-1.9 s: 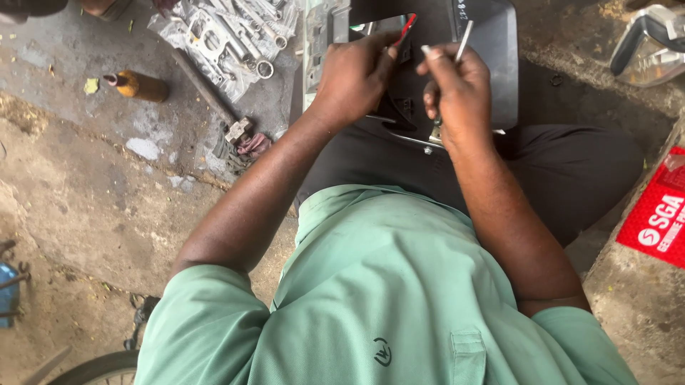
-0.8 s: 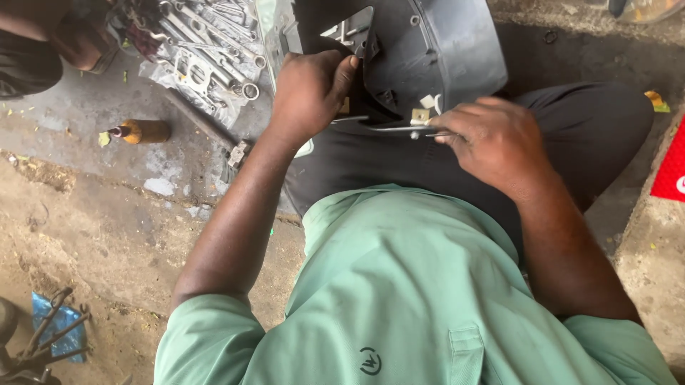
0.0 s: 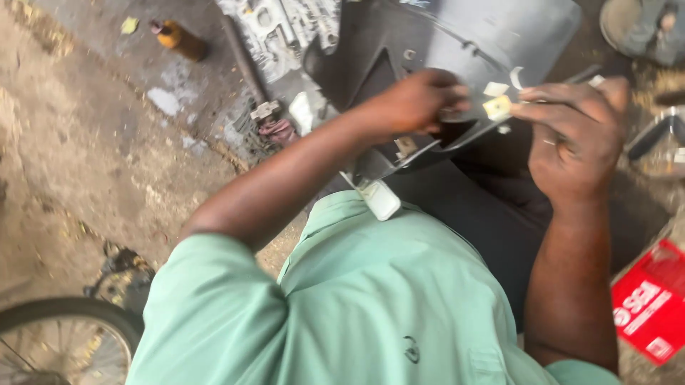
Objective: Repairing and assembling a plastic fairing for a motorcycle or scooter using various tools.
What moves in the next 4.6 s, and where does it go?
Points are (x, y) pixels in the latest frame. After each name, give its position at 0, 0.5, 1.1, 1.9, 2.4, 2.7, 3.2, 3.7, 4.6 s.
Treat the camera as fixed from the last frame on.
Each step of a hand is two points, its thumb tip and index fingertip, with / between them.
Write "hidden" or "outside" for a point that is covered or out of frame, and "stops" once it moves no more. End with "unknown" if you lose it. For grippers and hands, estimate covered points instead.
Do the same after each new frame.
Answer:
gray plastic motorcycle fairing: (439, 80) (450, 49) (472, 52) (482, 72) (490, 70) (485, 71) (478, 54) (391, 29) (364, 28)
black-handled screwdriver: (565, 86) (572, 118) hidden hidden hidden hidden hidden hidden hidden
silver open-ended wrench: hidden hidden hidden hidden hidden hidden hidden outside (503, 140)
left hand: (463, 87)/(459, 99) (535, 128)/(519, 129) outside (294, 27)/(277, 31) (256, 7)/(250, 9) outside outside/(250, 1) outside (451, 132)/(455, 95)
right hand: (523, 112)/(509, 118) (596, 89)/(605, 80) (557, 104)/(560, 105) (548, 135)/(544, 140) (551, 135)/(552, 137) (552, 134)/(550, 137) (560, 109)/(562, 117) (473, 102)/(463, 113) (497, 148)/(502, 131)

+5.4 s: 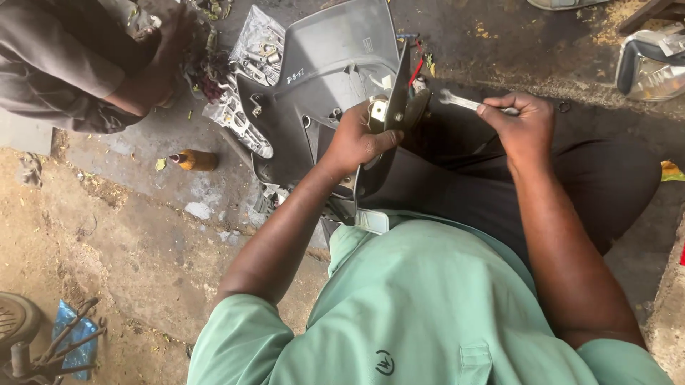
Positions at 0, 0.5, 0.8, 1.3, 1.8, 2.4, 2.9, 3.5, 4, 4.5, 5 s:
gray plastic motorcycle fairing: (326, 107) (327, 104) (332, 109) (329, 116) (325, 114) (322, 120) (325, 111) (332, 111) (332, 108) (340, 105) (351, 104)
silver open-ended wrench: (476, 105) (412, 148) (407, 155) (424, 133) (428, 134) (428, 137) (439, 136) (428, 167) (431, 161) hidden hidden
left hand: (398, 137)/(398, 114) (396, 139)/(398, 113) (396, 146)/(401, 120) (398, 156)/(405, 140) (408, 128)/(392, 135) (414, 138)/(405, 144) (415, 116)/(411, 132) (410, 115)/(411, 140) (408, 118)/(411, 141) (425, 121)/(417, 146) (439, 132)/(416, 149)
right hand: (481, 111)/(486, 105) (418, 150)/(407, 154) (413, 147)/(401, 154) (429, 134)/(427, 136) (429, 135)/(433, 134) (424, 140)/(425, 140) (436, 127)/(425, 146) (428, 136)/(419, 158) (435, 133)/(426, 152) (425, 139)/(412, 160) (427, 143)/(416, 159)

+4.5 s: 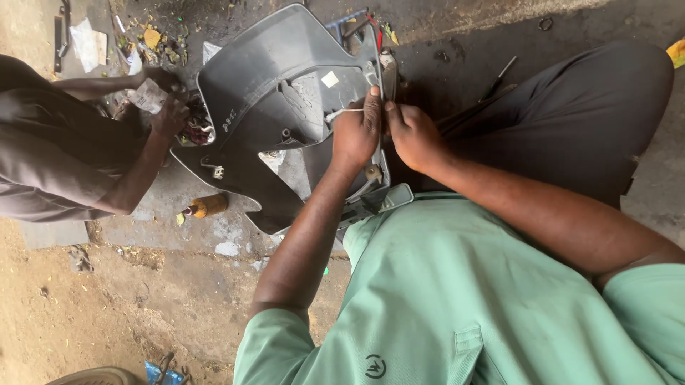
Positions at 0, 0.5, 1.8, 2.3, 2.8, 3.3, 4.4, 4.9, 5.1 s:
gray plastic motorcycle fairing: (289, 120) (295, 116) (312, 119) (310, 119) (291, 151) (274, 156) (310, 141) (311, 150) (321, 151)
silver open-ended wrench: hidden hidden hidden (416, 145) (437, 118) (389, 131) hidden hidden (517, 77)
left hand: (376, 88)/(385, 112) (393, 95)/(384, 119) (413, 117)/(400, 132) (362, 102)/(378, 107) (352, 106)/(369, 119) (288, 147)/(331, 115) (400, 183)/(399, 172) (374, 167)/(374, 158) (356, 159)/(367, 159)
right hand: (389, 103)/(389, 127) (392, 106)/(392, 125) (410, 156)/(405, 147) (411, 167)/(416, 154) (413, 125)/(411, 125) (375, 116)/(355, 110) unknown

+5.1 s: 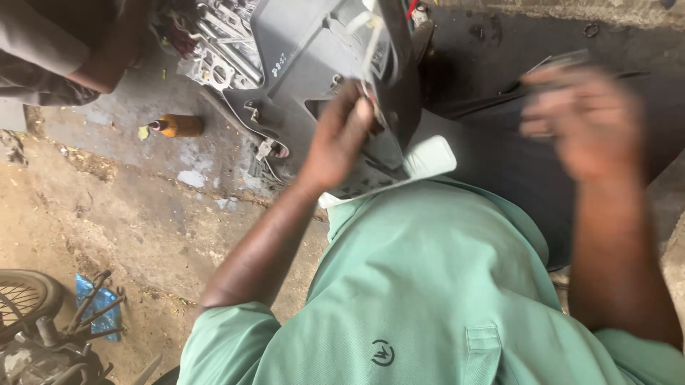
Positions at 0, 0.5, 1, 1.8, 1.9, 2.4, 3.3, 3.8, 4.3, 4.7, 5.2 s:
gray plastic motorcycle fairing: (332, 80) (327, 73) (312, 79) (307, 71) (306, 74) (318, 69) (324, 70) (321, 82) (326, 77) (320, 77) (320, 80)
silver open-ended wrench: (557, 75) (390, 138) (408, 141) (436, 147) (440, 139) (437, 142) (431, 153) (425, 143) (479, 130) (516, 97) (461, 76)
left hand: (370, 102)/(377, 108) (367, 110)/(363, 115) (376, 115)/(373, 120) (402, 112)/(407, 122) (406, 121)/(406, 114) (402, 136)/(405, 126) (421, 151)/(390, 42) (412, 110)/(377, 31) (431, 144)/(417, 83) (427, 139)/(426, 117) (423, 142)/(425, 125)
right hand: (573, 93)/(576, 65) (393, 144)/(393, 152) (399, 152)/(393, 138) (428, 155)/(430, 137) (432, 151)/(436, 138) (447, 153)/(438, 133) (434, 152)/(437, 127) (421, 146)/(428, 128) (488, 139)/(479, 96) (505, 113)/(473, 86) (447, 77)/(446, 103)

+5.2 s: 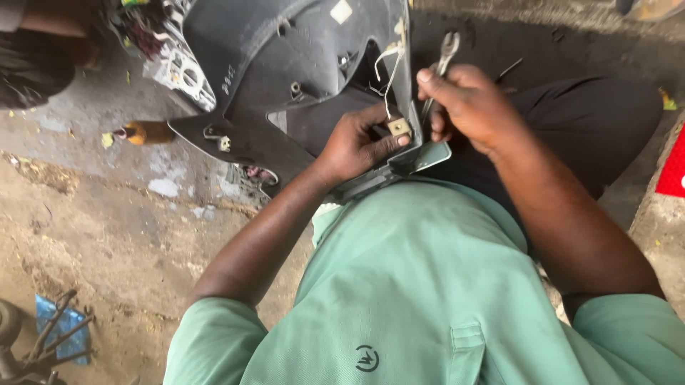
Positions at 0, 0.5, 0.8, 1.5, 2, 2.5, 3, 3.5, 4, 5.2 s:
silver open-ended wrench: (439, 75) (446, 167) (477, 93) (457, 74) (491, 104) (437, 118) (453, 108) (430, 120) (450, 117) (450, 114)
left hand: (407, 139)/(407, 124) (406, 136)/(404, 124) (410, 142)/(404, 128) (411, 145)/(408, 129) (406, 128)/(398, 144) stops
right hand: (426, 76)/(426, 101) (435, 146)/(435, 145) (480, 92)/(468, 100) (437, 86)/(434, 101) (489, 90)/(475, 109) (416, 130)/(413, 128) (426, 138)/(427, 131) (426, 124)/(424, 122) (421, 140)/(417, 132) (422, 140)/(427, 133)

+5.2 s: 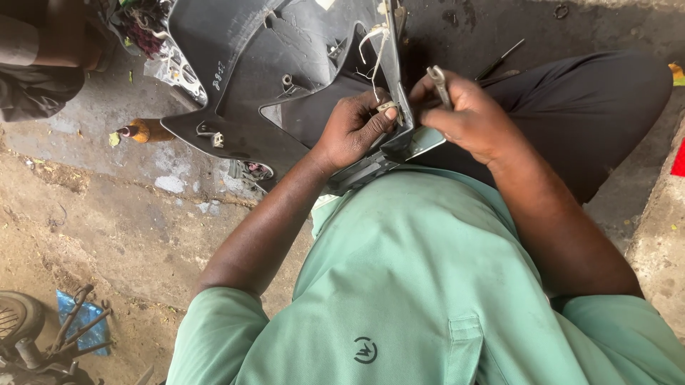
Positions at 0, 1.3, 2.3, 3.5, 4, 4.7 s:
gray plastic motorcycle fairing: (294, 78) (266, 75) (254, 69) (282, 63) (302, 62) (287, 62)
silver open-ended wrench: (442, 90) (420, 79) (414, 78) (417, 84) (423, 99) (410, 98)
left hand: (397, 110)/(391, 121) (388, 104)/(393, 94) (382, 102)/(377, 104) (383, 114)/(389, 110) (383, 114)/(387, 115) (349, 129)/(355, 111)
right hand: (415, 119)/(419, 111) (415, 90)/(404, 92) (396, 100)/(391, 95) (408, 109)/(399, 96) (406, 114)/(401, 106) (403, 108)/(407, 95)

